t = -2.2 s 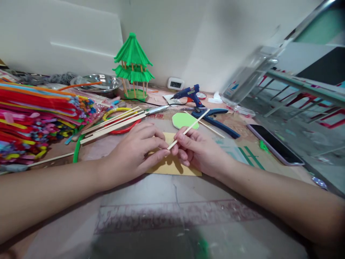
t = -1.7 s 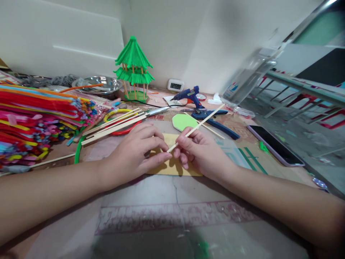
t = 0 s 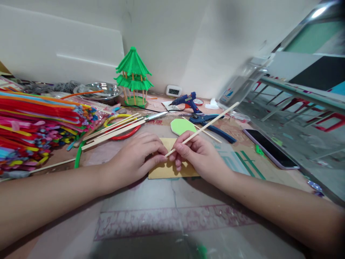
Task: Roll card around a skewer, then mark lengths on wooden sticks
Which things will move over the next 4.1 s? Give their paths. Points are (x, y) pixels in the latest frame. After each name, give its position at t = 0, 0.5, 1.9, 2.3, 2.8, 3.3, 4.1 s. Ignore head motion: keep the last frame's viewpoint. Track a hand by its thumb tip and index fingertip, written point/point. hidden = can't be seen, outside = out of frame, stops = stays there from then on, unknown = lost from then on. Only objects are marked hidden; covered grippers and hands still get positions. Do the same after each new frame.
wooden stick: (202, 129) (203, 122) (188, 119) (186, 121) (196, 121) (184, 133) (196, 124)
left hand: (167, 157)/(165, 160) (166, 169)/(166, 152) (166, 168)/(171, 156) (166, 168)/(171, 156) (166, 167)/(168, 152) (169, 158)/(167, 157) (165, 166)/(167, 149)
right hand: (173, 144)/(177, 148) (173, 144)/(182, 147) (175, 148)/(179, 152) (173, 148)/(177, 152) (182, 126)/(187, 134) (173, 133)/(177, 148) (176, 137)/(180, 144)

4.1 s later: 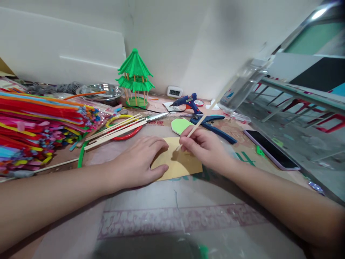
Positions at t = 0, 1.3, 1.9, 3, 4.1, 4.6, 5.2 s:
wooden stick: (197, 125) (179, 142) (185, 134) (185, 135) (186, 131) (196, 128) (208, 94)
left hand: (167, 167)/(168, 150) (165, 168)/(167, 154) (169, 159)/(169, 155) (169, 154)/(165, 163) (168, 168)/(167, 156) stops
right hand: (178, 138)/(182, 145) (171, 155)/(171, 160) (179, 134)/(179, 142) (178, 142)/(175, 146) (173, 155)/(179, 159) (188, 128)/(190, 141) (197, 111)/(195, 118)

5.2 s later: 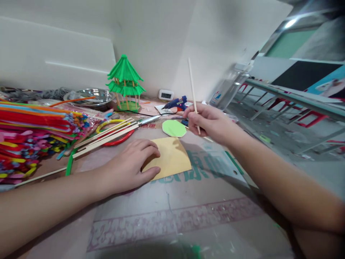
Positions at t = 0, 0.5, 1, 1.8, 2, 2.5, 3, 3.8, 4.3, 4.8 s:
wooden stick: (194, 97) (192, 128) (179, 132) hidden hidden hidden hidden (187, 132) stops
wooden stick: hidden hidden hidden hidden hidden (177, 111) (194, 114) (177, 123) (177, 122) (176, 136)
light green octagonal card: (174, 128) (174, 128) (161, 131) stops
left hand: (160, 169)/(159, 158) (160, 168)/(159, 158) (159, 168)/(159, 158) (160, 168)/(160, 158) (160, 168)/(160, 158) (160, 168)/(159, 159) (159, 169)/(160, 158) (160, 169)/(166, 159) (160, 169)/(165, 159) (163, 162)/(160, 160)
right hand: (185, 114)/(184, 120) (197, 126)/(195, 123) (189, 135)/(184, 136) (140, 125)/(140, 126) (134, 128)/(135, 130) (163, 117)/(165, 129) (170, 138)/(176, 142) (170, 151)/(173, 156) (170, 152)/(173, 155) (166, 140)/(167, 148)

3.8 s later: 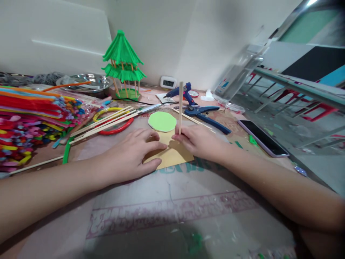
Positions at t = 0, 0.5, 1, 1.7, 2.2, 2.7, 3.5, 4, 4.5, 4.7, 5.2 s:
wooden stick: (181, 112) (180, 111) (179, 125) (180, 126) (183, 121) (181, 123) (194, 117) (202, 109) (180, 121) (179, 126) (190, 116)
yellow card sheet: (169, 151) (169, 151) (163, 149) (162, 149) (162, 148) (162, 148) (162, 148) (161, 145) (162, 150) (162, 150) (167, 149)
left hand: (162, 160)/(167, 150) (161, 160)/(166, 151) (164, 153)/(161, 151) (161, 147)/(161, 155) (162, 152)/(162, 159) (160, 153)/(161, 161) (158, 153)/(158, 157) (156, 179)/(154, 185) (152, 149)/(156, 152) (154, 150)/(158, 150) (158, 156)/(166, 148)
right hand: (172, 142)/(175, 147) (172, 142)/(175, 146) (168, 129)/(169, 138) (167, 133)/(171, 140) (168, 133)/(172, 138) (166, 136)/(172, 141) (164, 140)/(170, 144) (174, 127)/(178, 135) (167, 147)/(171, 157) (169, 147)/(173, 154) (181, 118)/(182, 131)

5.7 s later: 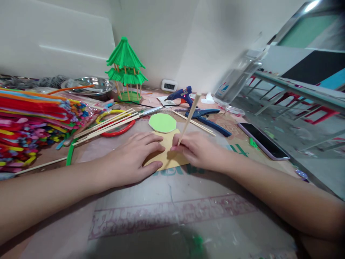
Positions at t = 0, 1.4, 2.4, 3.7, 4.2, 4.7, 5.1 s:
wooden stick: (188, 121) (191, 119) (190, 115) (190, 116) (198, 116) (200, 113) (199, 113)
right hand: (173, 147)/(176, 151) (181, 117)/(184, 128) (173, 145)/(178, 151) (176, 143)/(179, 148) (187, 114)/(189, 122) (188, 112)/(186, 125) (188, 111)/(185, 126)

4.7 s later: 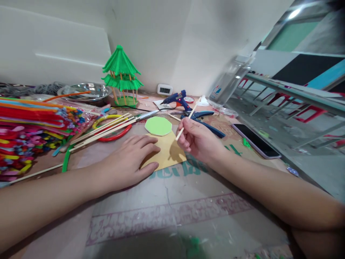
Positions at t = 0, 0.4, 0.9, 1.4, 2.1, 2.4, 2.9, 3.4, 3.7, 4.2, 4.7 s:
wooden stick: (189, 118) (187, 119) (191, 121) (189, 125) stops
wooden stick: hidden hidden hidden hidden (102, 133) (151, 68) (186, 114) (191, 112) (190, 114) (182, 118) (185, 116)
left hand: (158, 163)/(159, 153) (158, 163)/(159, 153) (158, 163)/(159, 152) (158, 164)/(160, 153) (159, 164)/(160, 153) (159, 164)/(158, 154) (158, 163)/(159, 153) (159, 163)/(160, 152) (159, 163)/(160, 152) (160, 167)/(167, 152) (160, 166)/(165, 154)
right hand: (182, 116)/(181, 128) (182, 115)/(179, 129) (197, 125)/(205, 131) (192, 123)/(197, 126) (130, 122)/(133, 124) (140, 113)/(141, 119) (169, 137)/(173, 139) (167, 150)/(170, 153) (168, 147)/(171, 153) (163, 155)/(165, 162) (167, 147)/(167, 151)

